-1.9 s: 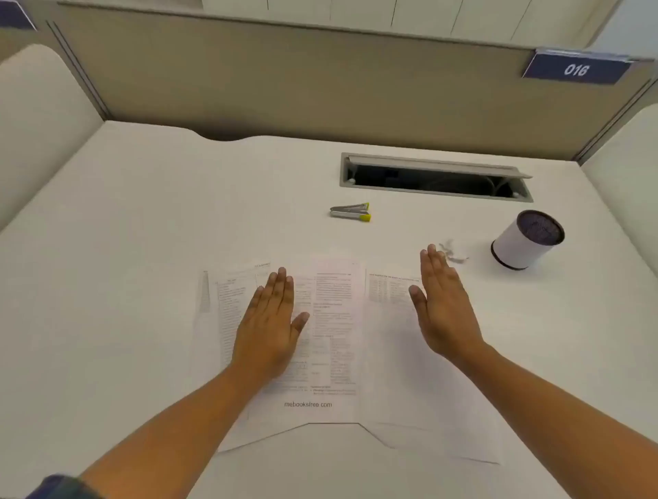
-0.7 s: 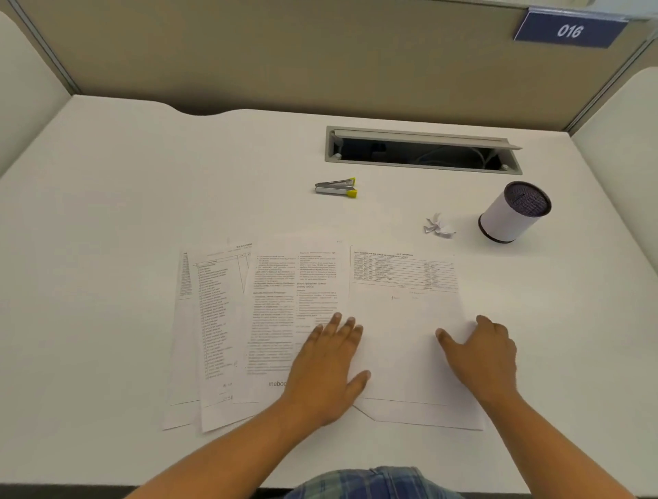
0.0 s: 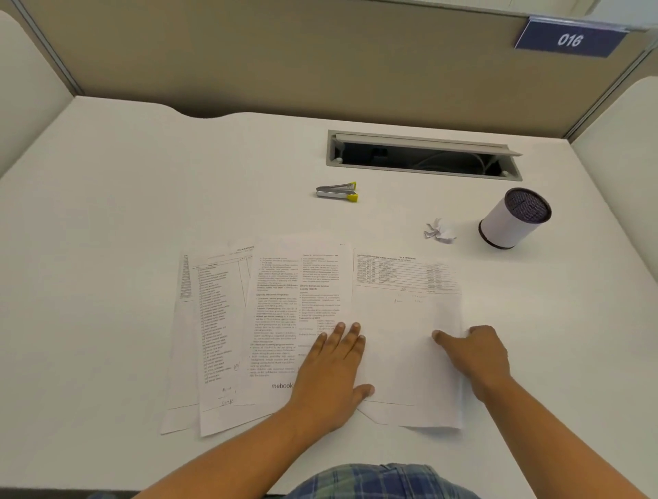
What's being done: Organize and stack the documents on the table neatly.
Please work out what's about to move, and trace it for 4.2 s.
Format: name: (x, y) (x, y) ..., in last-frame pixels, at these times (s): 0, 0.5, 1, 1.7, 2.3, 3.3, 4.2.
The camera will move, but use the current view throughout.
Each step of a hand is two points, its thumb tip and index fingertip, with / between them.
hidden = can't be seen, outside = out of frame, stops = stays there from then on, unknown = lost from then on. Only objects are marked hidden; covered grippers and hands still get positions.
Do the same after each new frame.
printed sheet with top table and folded corner: (408, 337) (415, 331) (427, 299) (334, 333) (328, 326) (316, 309) (353, 329)
two-column text sheet: (298, 319) (298, 319) (298, 319) (258, 315) (256, 307) (249, 258) (287, 281)
left hand: (373, 377)/(363, 324) (301, 324)/(263, 291) (288, 336)/(239, 316) (260, 286)/(242, 268) (269, 268)/(236, 219) (273, 312)/(273, 289) (228, 283)/(190, 235)
right hand: (432, 331)/(458, 343) (461, 334)/(457, 327) (461, 318)/(458, 310) (378, 328)/(376, 323) (374, 330)/(375, 329) (367, 315)/(370, 304) (397, 324)/(398, 324)

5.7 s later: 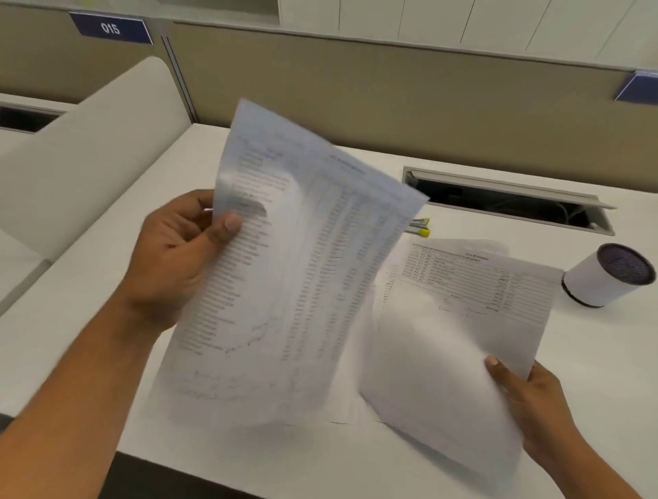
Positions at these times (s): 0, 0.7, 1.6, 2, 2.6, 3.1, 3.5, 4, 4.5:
ledger sheet with long columns of numbers: (288, 273) (406, 334) (471, 354) (436, 354) (402, 369) (405, 369) (402, 372) stops
creased sheet with small table and handwriting: hidden hidden (330, 341) (330, 341) (336, 307) (343, 299) (330, 325) (330, 325) (334, 330)
printed sheet with dense top table: (288, 299) (288, 299) (288, 299) (288, 299) (288, 299) (288, 299) (288, 299) (303, 329) (318, 270)
left hand: (240, 218)/(255, 205) (360, 264)/(328, 241) (325, 337)/(253, 302) (321, 345)/(269, 302) (333, 342)/(321, 337) (346, 330)/(328, 337) (324, 315)/(303, 316) (332, 291)/(309, 265) (328, 317)/(330, 311)
right hand: (487, 360)/(484, 353) (453, 356)/(446, 354) (514, 378)/(509, 376) (472, 365)/(464, 353) (444, 374)/(437, 364) stops

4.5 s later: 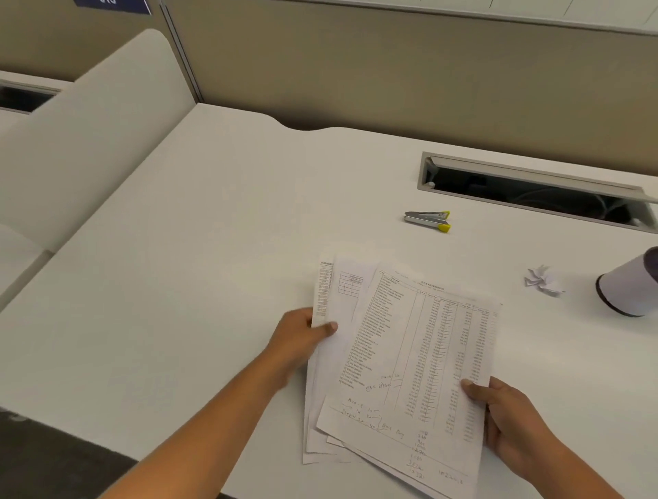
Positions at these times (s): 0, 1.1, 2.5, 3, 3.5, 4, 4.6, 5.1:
creased sheet with small table and handwriting: (341, 334) (407, 351) (518, 263) (494, 329) (487, 314) (512, 304) (515, 300) (520, 306)
printed sheet with dense top table: (321, 298) (428, 340) hidden hidden hidden hidden hidden hidden
left hand: (336, 321)/(338, 314) (341, 296)/(357, 302) (439, 253)/(453, 236) (458, 241)/(482, 256) (450, 271)/(458, 254) (472, 277)/(477, 258) (471, 293)/(479, 262) (467, 285)/(483, 251)
right hand: (463, 386)/(452, 374) (469, 373)/(458, 347) (546, 296)/(549, 282) (564, 309)/(576, 275) (538, 315)/(549, 282) (548, 304)/(579, 273) (530, 317)/(564, 289) (534, 323)/(587, 297)

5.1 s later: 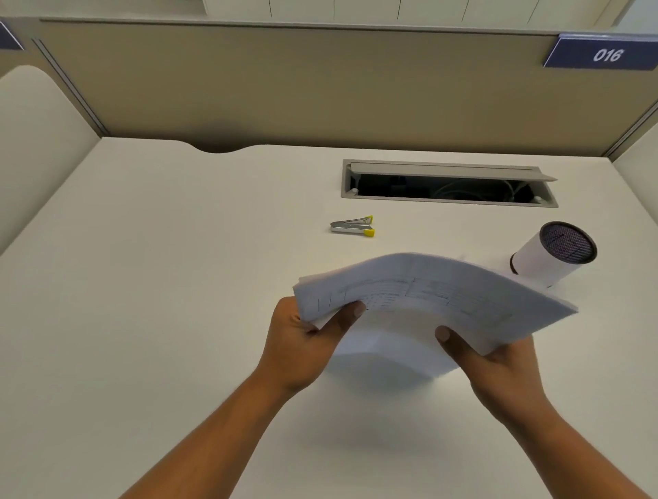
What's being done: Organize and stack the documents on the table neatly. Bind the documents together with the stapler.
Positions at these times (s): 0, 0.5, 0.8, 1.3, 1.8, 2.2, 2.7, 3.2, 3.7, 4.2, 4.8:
creased sheet with small table and handwriting: (411, 314) (387, 334) (370, 341) (356, 341) (351, 336) (355, 337) (355, 339) (354, 339) (353, 340) (352, 337) (353, 331)
small silver and yellow stapler: (353, 226) (353, 226) (353, 226) (353, 226) (351, 225) (361, 192) (335, 236) (322, 257) (323, 263) (331, 243) (363, 224)
left hand: (361, 302)/(361, 268) (321, 256)/(328, 247) (314, 265)/(315, 253) (310, 272)/(308, 262) (309, 270)/(308, 260) (308, 270)/(306, 263) (307, 271)/(306, 264) (311, 273)/(308, 263) stops
right hand: (432, 326)/(461, 298) (420, 323)/(419, 320) (406, 330)/(402, 317) (385, 238)/(387, 223) (365, 237)/(365, 222) (354, 192)/(362, 178) (323, 255)/(319, 234) (320, 274)/(310, 256) (316, 273)/(319, 265) (321, 261)/(312, 240) (376, 233)/(375, 215)

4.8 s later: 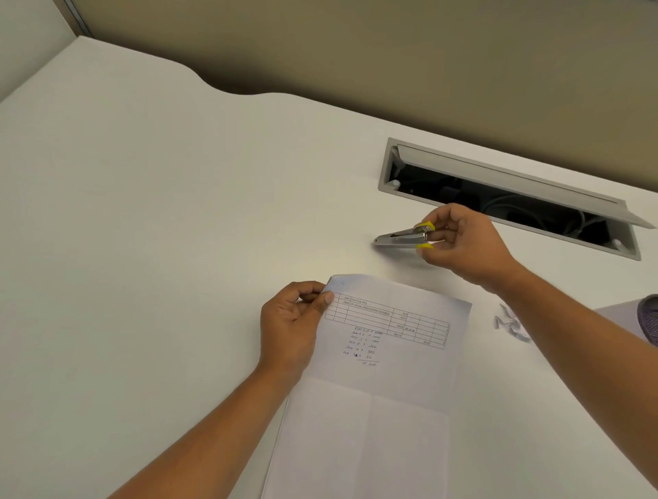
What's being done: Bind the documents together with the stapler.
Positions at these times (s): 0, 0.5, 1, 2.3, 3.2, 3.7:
creased sheet with small table and handwriting: (370, 391) (370, 394) outside hidden hidden hidden
small silver and yellow stapler: (405, 238) (402, 249) (416, 262) stops
left hand: (329, 295)/(327, 290) (331, 298)/(329, 290) (427, 436)/(438, 402) unknown
right hand: (419, 254)/(424, 231) (418, 259)/(427, 229) (467, 400)/(471, 412) unknown

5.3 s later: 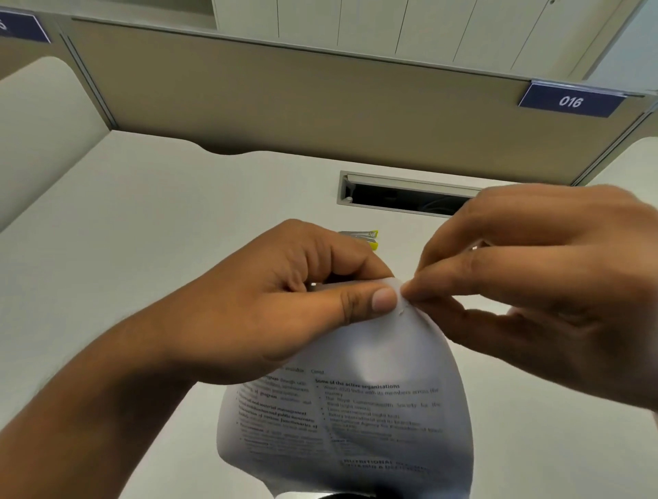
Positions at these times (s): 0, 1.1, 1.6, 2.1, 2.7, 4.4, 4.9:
creased sheet with small table and handwriting: hidden hidden hidden hidden hidden (366, 350) (354, 310)

